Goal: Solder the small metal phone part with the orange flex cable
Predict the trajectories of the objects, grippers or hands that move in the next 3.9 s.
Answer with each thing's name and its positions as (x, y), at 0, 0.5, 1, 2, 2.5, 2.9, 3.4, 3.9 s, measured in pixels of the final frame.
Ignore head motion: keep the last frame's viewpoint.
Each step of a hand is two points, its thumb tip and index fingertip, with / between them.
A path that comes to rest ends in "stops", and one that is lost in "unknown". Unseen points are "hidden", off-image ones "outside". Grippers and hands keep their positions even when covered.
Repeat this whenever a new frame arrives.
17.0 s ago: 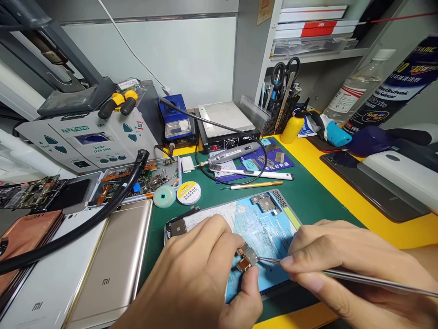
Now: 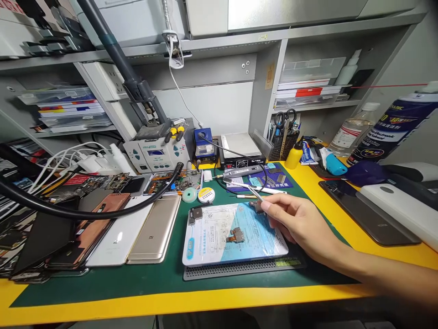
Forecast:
metal tweezers: (261, 199) (262, 199) (262, 203) (274, 228) (271, 221) (311, 215) (309, 192) (306, 203)
right hand: (259, 201)/(259, 212) (259, 202)/(259, 213) (260, 207)/(258, 215) (265, 237)/(266, 234) (267, 220)/(256, 210) (289, 199)/(273, 208) (281, 194)/(267, 202) (278, 206)/(267, 218)

